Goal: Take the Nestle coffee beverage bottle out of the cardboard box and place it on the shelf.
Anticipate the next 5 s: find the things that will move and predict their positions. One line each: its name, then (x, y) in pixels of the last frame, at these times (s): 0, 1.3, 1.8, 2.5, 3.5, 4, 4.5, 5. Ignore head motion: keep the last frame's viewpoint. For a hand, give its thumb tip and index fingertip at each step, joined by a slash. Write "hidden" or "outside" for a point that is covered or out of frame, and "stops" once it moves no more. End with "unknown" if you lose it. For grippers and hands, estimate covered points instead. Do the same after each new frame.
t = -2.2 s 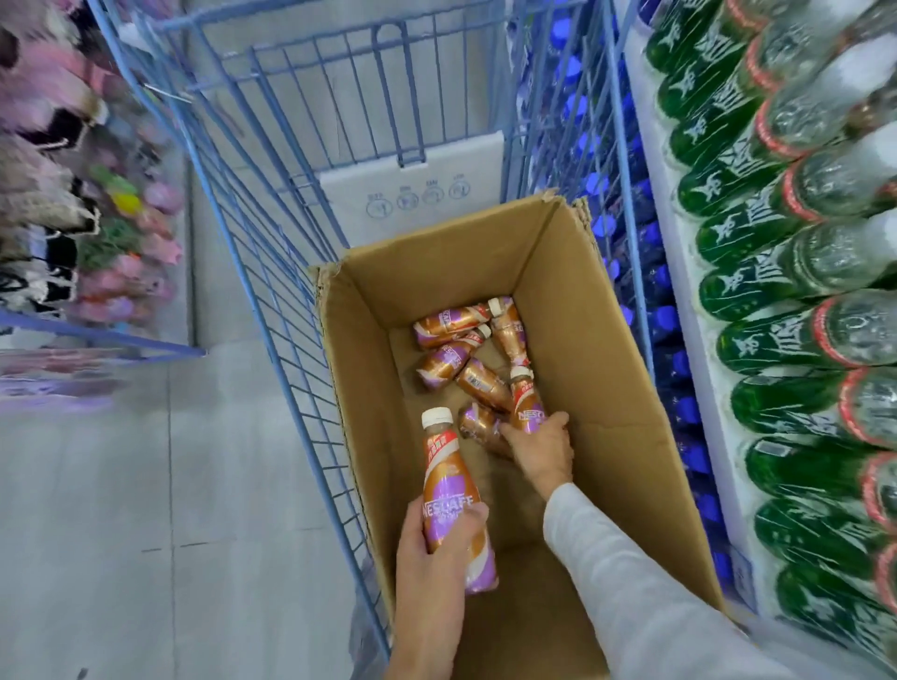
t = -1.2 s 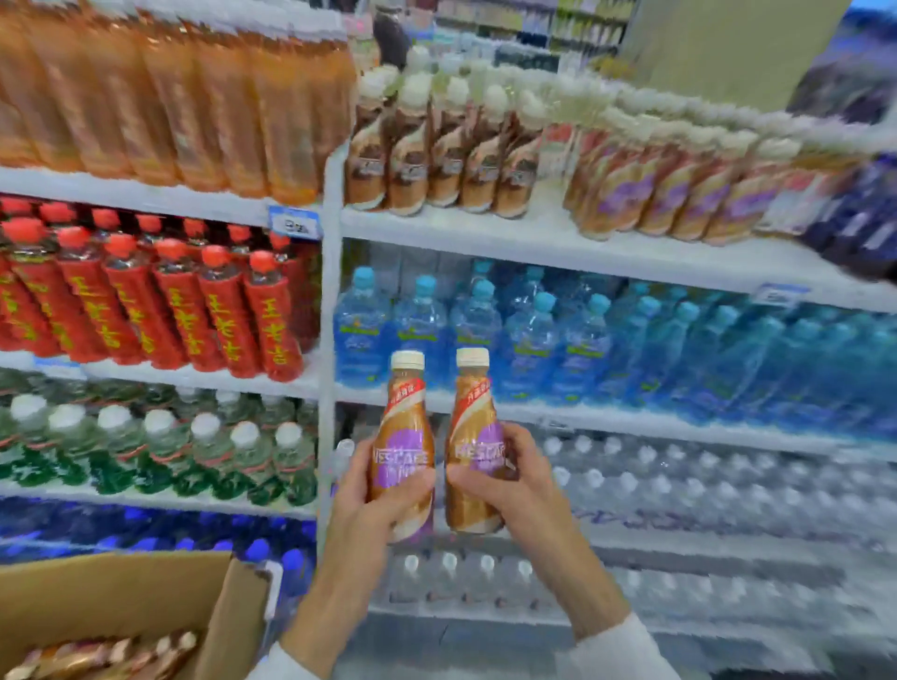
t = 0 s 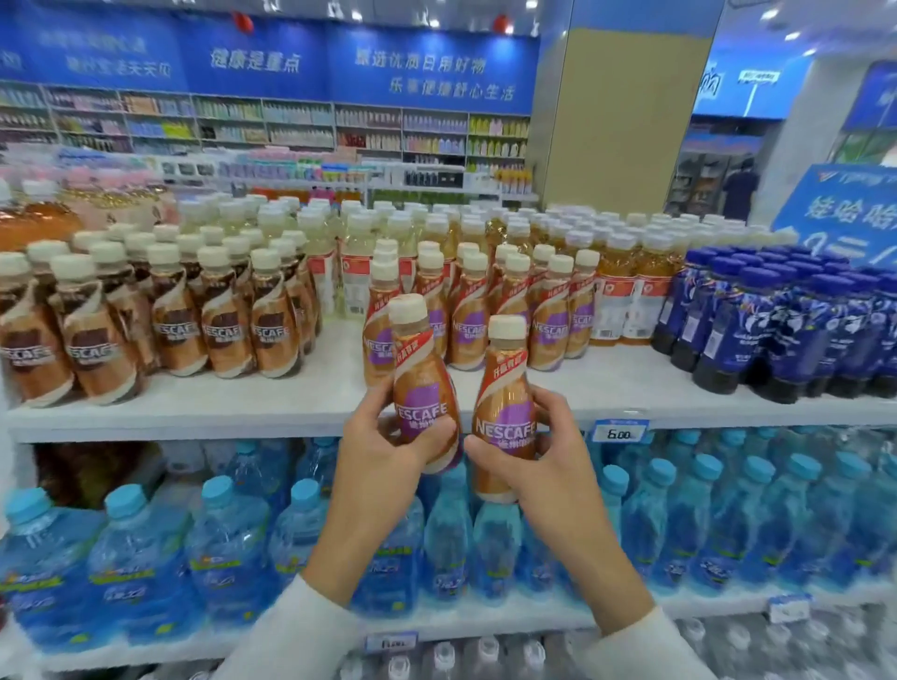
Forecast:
purple-label Nescafe bottle: (423, 384) (433, 332) stops
purple-label Nescafe bottle: (503, 408) (481, 331) stops
purple-label Nescafe bottle: (551, 313) (551, 313) (551, 313) (551, 313) (535, 334) (522, 326) stops
left hand: (452, 419)/(423, 369) (456, 375)/(412, 346) (454, 373)/(414, 354) (453, 375)/(411, 352) (452, 373)/(411, 349) (449, 372)/(412, 348) (441, 363)/(367, 320) (446, 365)/(372, 314)
right hand: (466, 437)/(508, 383) (467, 377)/(490, 344) (463, 371)/(488, 338) (583, 323)/(599, 301) (517, 380)/(534, 344) (502, 369)/(527, 335) (473, 360)/(539, 323) (469, 362)/(538, 319)

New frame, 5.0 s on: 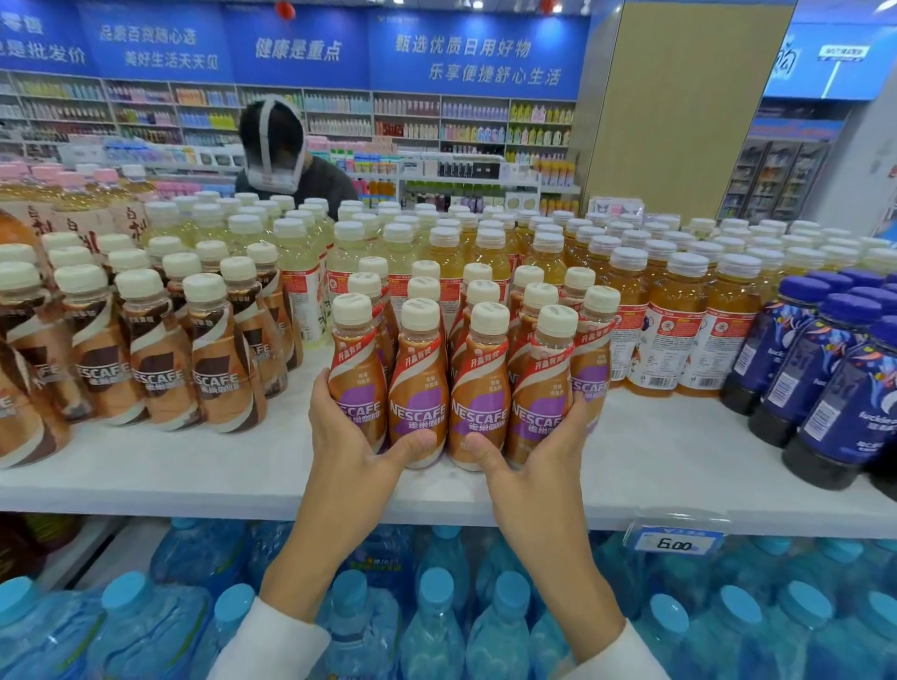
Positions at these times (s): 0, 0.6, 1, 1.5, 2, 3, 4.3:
purple-label Nescafe bottle: (357, 374) (359, 368) (359, 366) (360, 367) (363, 365) (364, 366) (342, 413)
left hand: (435, 436)/(343, 359) (435, 423)/(345, 354) (435, 419)/(345, 352) (434, 420)/(347, 355) (433, 417)/(348, 357) (432, 416)/(349, 358) outside
right hand: (467, 434)/(567, 376) (465, 423)/(556, 374) (463, 417)/(555, 370) (582, 393)/(620, 358) (576, 385)/(598, 348) (581, 387)/(592, 341) outside

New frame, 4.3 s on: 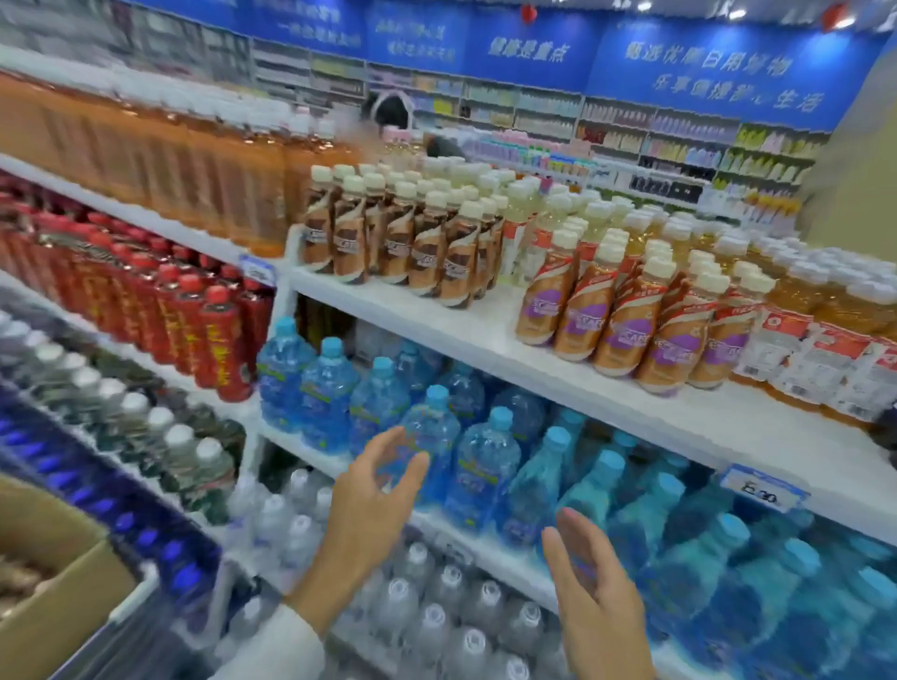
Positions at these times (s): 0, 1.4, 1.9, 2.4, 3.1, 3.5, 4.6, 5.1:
purple-label Nescafe bottle: hidden (21, 638) (21, 638) (20, 627) outside outside (210, 497) (569, 571)
purple-label Nescafe bottle: hidden outside outside outside outside outside (316, 523) (656, 619)
left hand: (431, 460)/(415, 432) outside outside outside outside outside (193, 553)/(219, 513) (597, 657)/(576, 599)
right hand: (542, 537)/(550, 513) outside outside outside/(2, 621) outside outside (218, 554)/(278, 534) (618, 661)/(633, 638)

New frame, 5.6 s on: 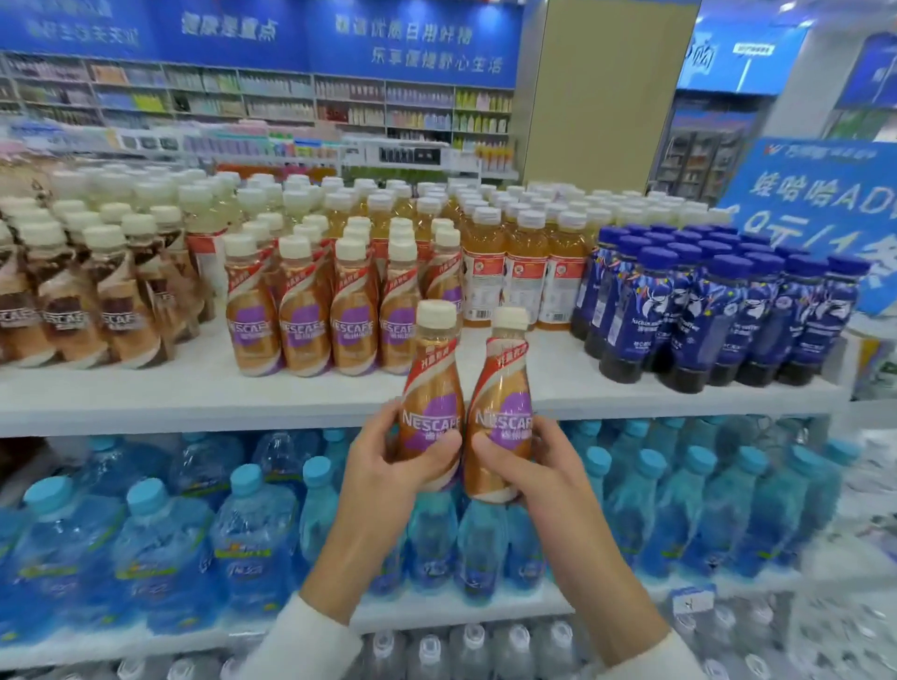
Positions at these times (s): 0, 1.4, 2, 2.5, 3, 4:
purple-label Nescafe bottle: (432, 395) (276, 332) (229, 330) (226, 329) (224, 327) hidden
purple-label Nescafe bottle: (500, 404) (451, 309) (450, 309) (449, 308) (449, 306) hidden
left hand: (470, 441)/(442, 407) (312, 373)/(257, 339) (267, 369)/(212, 334) (266, 370)/(210, 337) (271, 370)/(221, 336) outside
right hand: (476, 447)/(492, 420) (435, 349)/(463, 319) (436, 347)/(463, 316) (435, 346)/(463, 313) (434, 345)/(463, 315) outside

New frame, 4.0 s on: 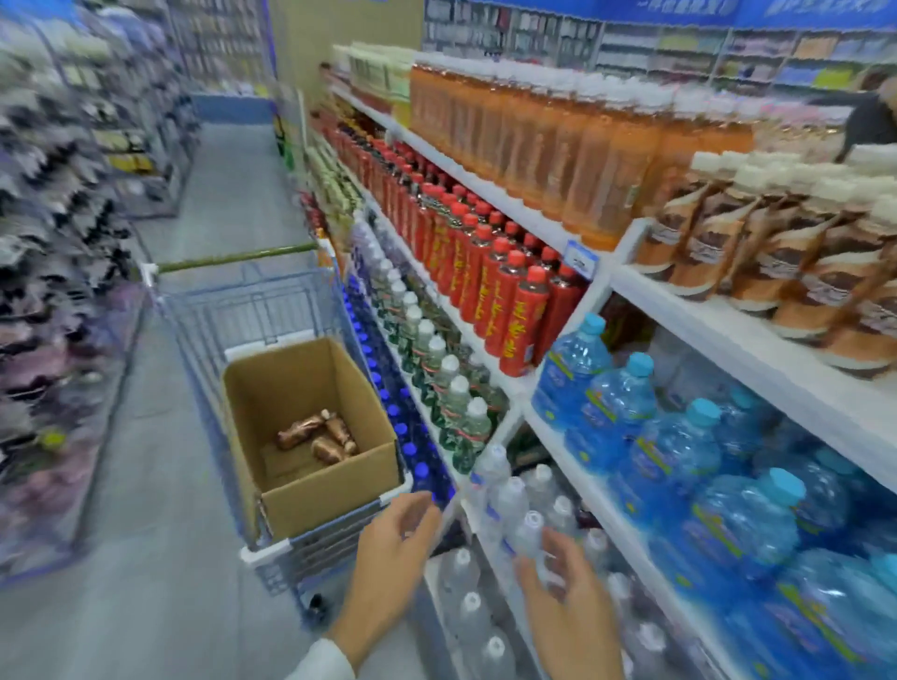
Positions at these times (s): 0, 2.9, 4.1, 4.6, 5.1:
purple-label Nescafe bottle: (329, 450) hidden (766, 531) outside outside
purple-label Nescafe bottle: (300, 430) hidden (872, 651) outside outside

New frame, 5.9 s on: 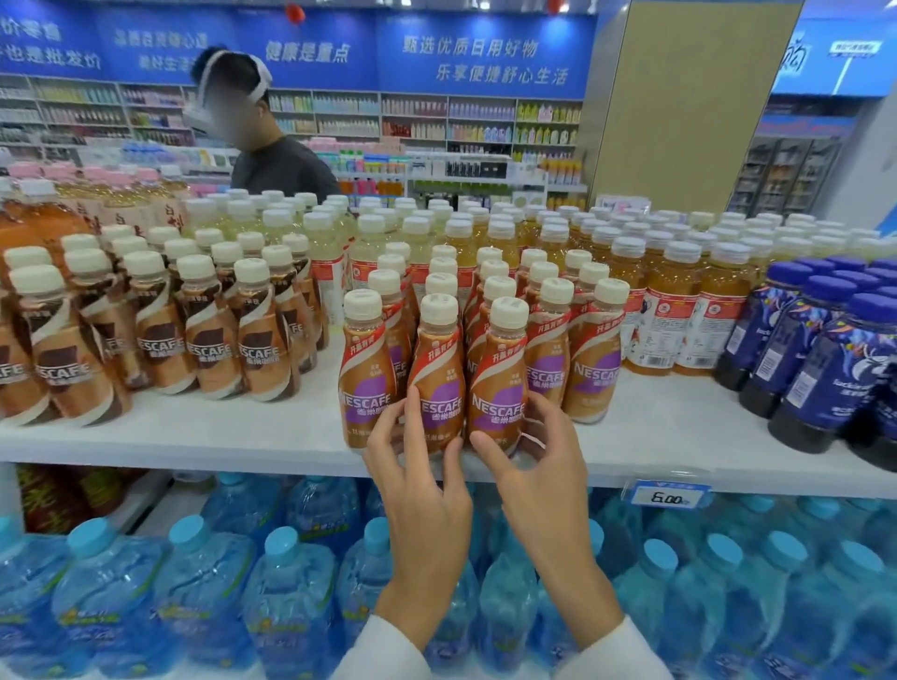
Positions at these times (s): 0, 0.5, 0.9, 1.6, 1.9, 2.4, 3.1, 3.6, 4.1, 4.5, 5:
left hand: (454, 438)/(405, 389) (414, 423)/(343, 378) (436, 432)/(347, 381) (421, 478)/(341, 428) outside unknown
right hand: (474, 432)/(522, 388) (466, 427)/(522, 386) (467, 427)/(519, 388) (475, 469)/(518, 424) outside/(339, 666) outside outside outside outside outside outside

